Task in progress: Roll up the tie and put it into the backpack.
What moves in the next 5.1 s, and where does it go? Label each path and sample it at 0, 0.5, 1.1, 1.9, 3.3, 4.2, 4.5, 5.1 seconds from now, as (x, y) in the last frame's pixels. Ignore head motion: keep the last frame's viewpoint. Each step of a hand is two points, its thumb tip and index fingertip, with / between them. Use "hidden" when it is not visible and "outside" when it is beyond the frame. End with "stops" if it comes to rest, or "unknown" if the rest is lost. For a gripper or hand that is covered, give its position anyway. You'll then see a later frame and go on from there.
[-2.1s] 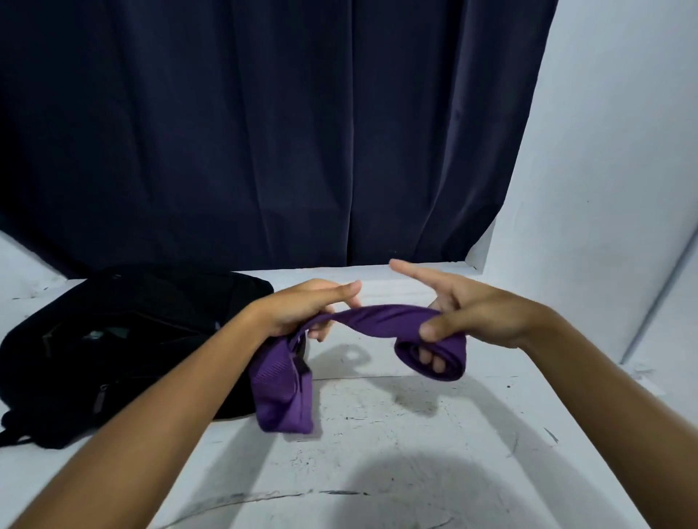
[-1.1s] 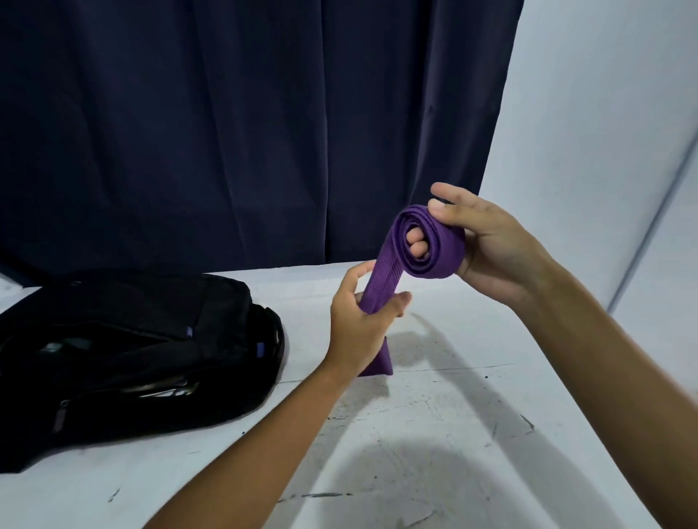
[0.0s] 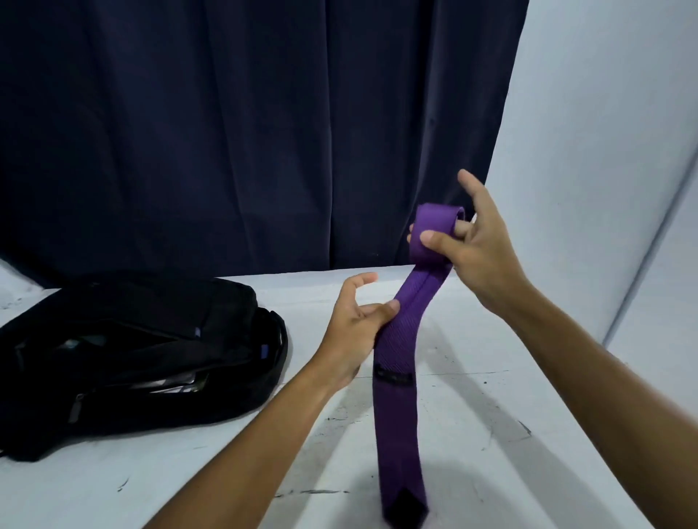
purple tie: (430, 260) (398, 353) (406, 283) (372, 329) (361, 373) (366, 364) (354, 351) (290, 340)
left hand: (396, 303)/(383, 279) (350, 348)/(366, 306) (409, 326)/(404, 310) (354, 280)/(367, 292) (373, 359)/(362, 336) (372, 337)/(356, 330) (356, 324)/(350, 324) (276, 317)/(257, 317)
right hand: (423, 238)/(455, 175) (397, 376)/(368, 279) (410, 238)/(416, 205) (367, 301)/(378, 254) (368, 313)/(356, 351) (393, 312)/(395, 295) (361, 340)/(364, 324) (306, 343)/(281, 338)

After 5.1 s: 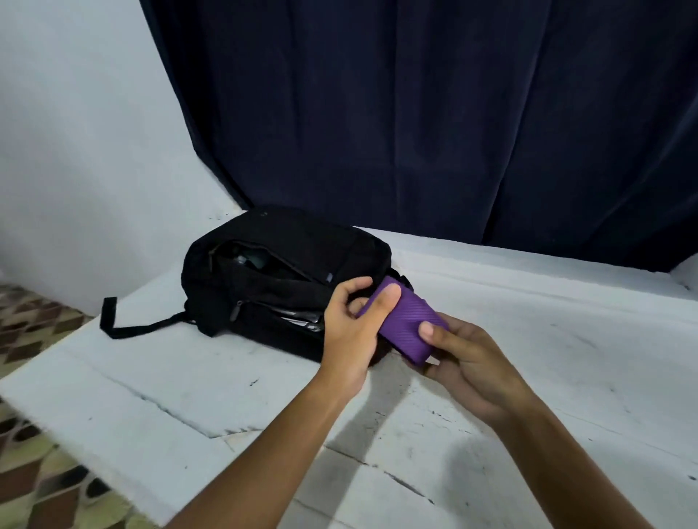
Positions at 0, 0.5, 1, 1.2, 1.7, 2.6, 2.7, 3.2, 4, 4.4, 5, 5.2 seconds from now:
purple tie: (406, 321) (257, 281) (247, 251) (259, 228) (277, 232) (285, 257) (285, 257) (285, 257) hidden hidden hidden hidden
black backpack: (286, 284) (286, 284) (268, 283) (267, 273) (261, 272) (249, 265) (249, 265) (238, 269) (254, 269) (261, 276) (259, 278) (253, 276)
left hand: (396, 291)/(379, 283) (249, 244)/(242, 229) (288, 204)/(253, 202) (286, 187)/(251, 189) (286, 184)/(250, 188) (227, 193)/(231, 211) (200, 204)/(212, 218) (188, 252)/(206, 236) (203, 262)/(213, 256) (215, 309)/(228, 289) (225, 309)/(236, 292) (227, 302)/(236, 294)
right hand: (421, 335)/(398, 314) (254, 285)/(272, 279) (237, 265)/(248, 242) (261, 261)/(268, 224) (266, 237)/(295, 240) (228, 269)/(223, 281) (211, 271)/(210, 282) (189, 254)/(188, 267) (309, 278)/(322, 286) (222, 309)/(220, 326) (217, 310)/(218, 330) (214, 299)/(212, 317)

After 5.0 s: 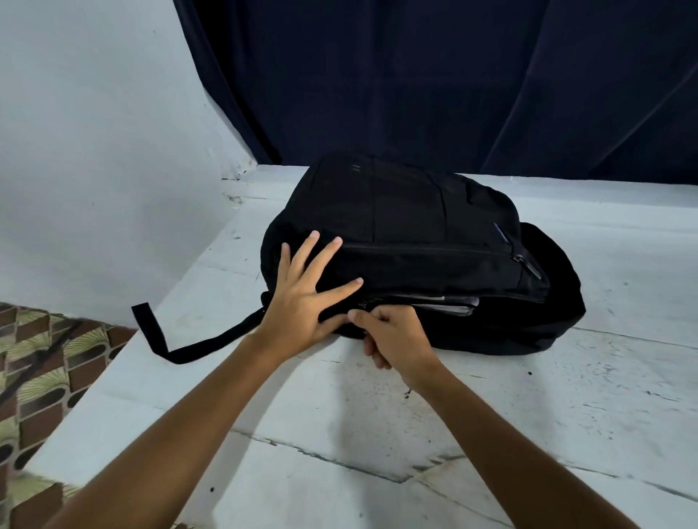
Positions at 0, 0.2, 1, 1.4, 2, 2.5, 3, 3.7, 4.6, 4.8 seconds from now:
black backpack: (412, 260) (414, 258) (404, 252) (421, 250) (433, 256) (429, 272) (371, 343) (360, 357) (369, 328) (385, 328)
left hand: (357, 306)/(358, 279) (365, 298)/(361, 282) (480, 334)/(485, 303) (530, 317)/(511, 312) (431, 287)/(392, 287) (325, 285)/(366, 279) (209, 342)/(261, 342) (345, 484)/(336, 429) (512, 435)/(463, 346) (497, 403)/(451, 358)
right hand: (351, 310)/(362, 336) (359, 298)/(365, 323) (601, 313)/(580, 327) (583, 278)/(598, 288) (573, 199)/(522, 223) (585, 245)/(510, 296) (521, 380)/(437, 414) (326, 483)/(370, 519) (514, 405)/(528, 422) (511, 392)/(527, 410)

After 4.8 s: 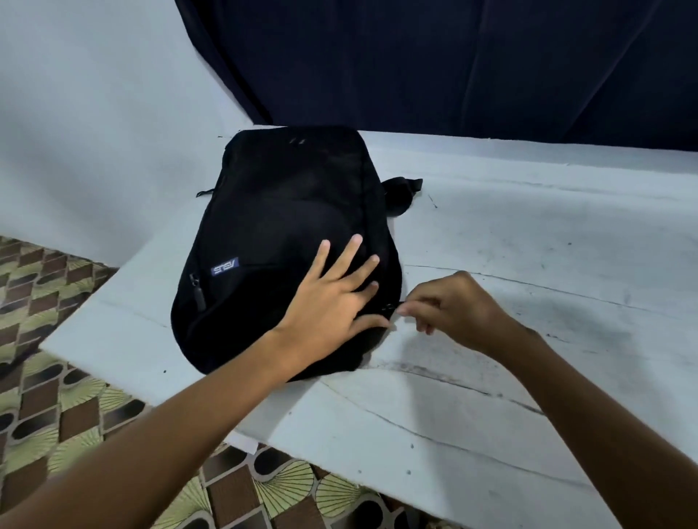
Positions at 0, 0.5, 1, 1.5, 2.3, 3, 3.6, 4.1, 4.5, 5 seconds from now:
black backpack: (289, 245) (294, 244) (291, 249) (289, 255) (252, 193) (260, 154) (295, 148) (264, 134) (248, 180) (235, 158)
left hand: (386, 318)/(365, 286) (346, 291)/(344, 294) (352, 308)/(348, 284) (207, 273)/(205, 300) outside/(111, 18) (168, 65)/(89, 4) (220, 39)/(210, 38) (264, 71)/(223, 28) (276, 122)/(178, 52) (116, 95)/(143, 111)
right hand: (396, 308)/(406, 322) (395, 205)/(402, 216) (386, 196)/(390, 208) (368, 249)/(363, 289) outside/(359, 10) outside/(346, 1) outside/(368, 17) outside/(301, 18) outside/(232, 91) (280, 52)/(324, 10)

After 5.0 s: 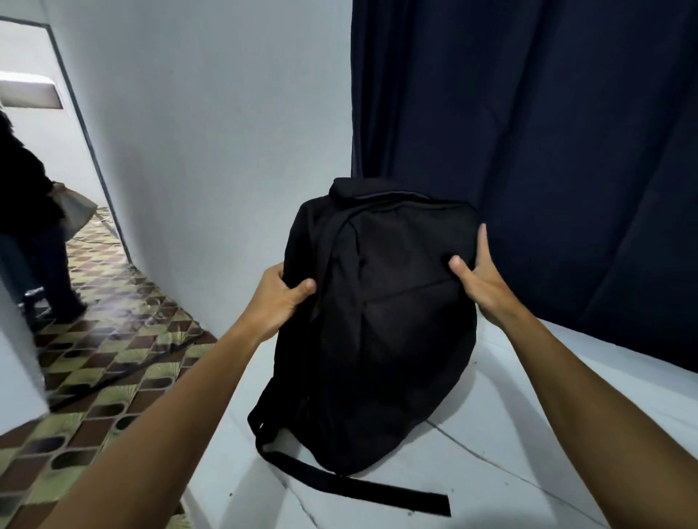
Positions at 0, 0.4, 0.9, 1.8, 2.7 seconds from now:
black backpack: (373, 322) (349, 309) (363, 295) (673, 384) (674, 344)
left hand: (323, 280)/(320, 271) (355, 314)/(275, 255) (314, 252)/(300, 240) (602, 278)/(588, 272) (620, 255)/(605, 242)
right hand: (435, 256)/(472, 223) (389, 242)/(407, 228) (411, 253)/(418, 248) outside outside

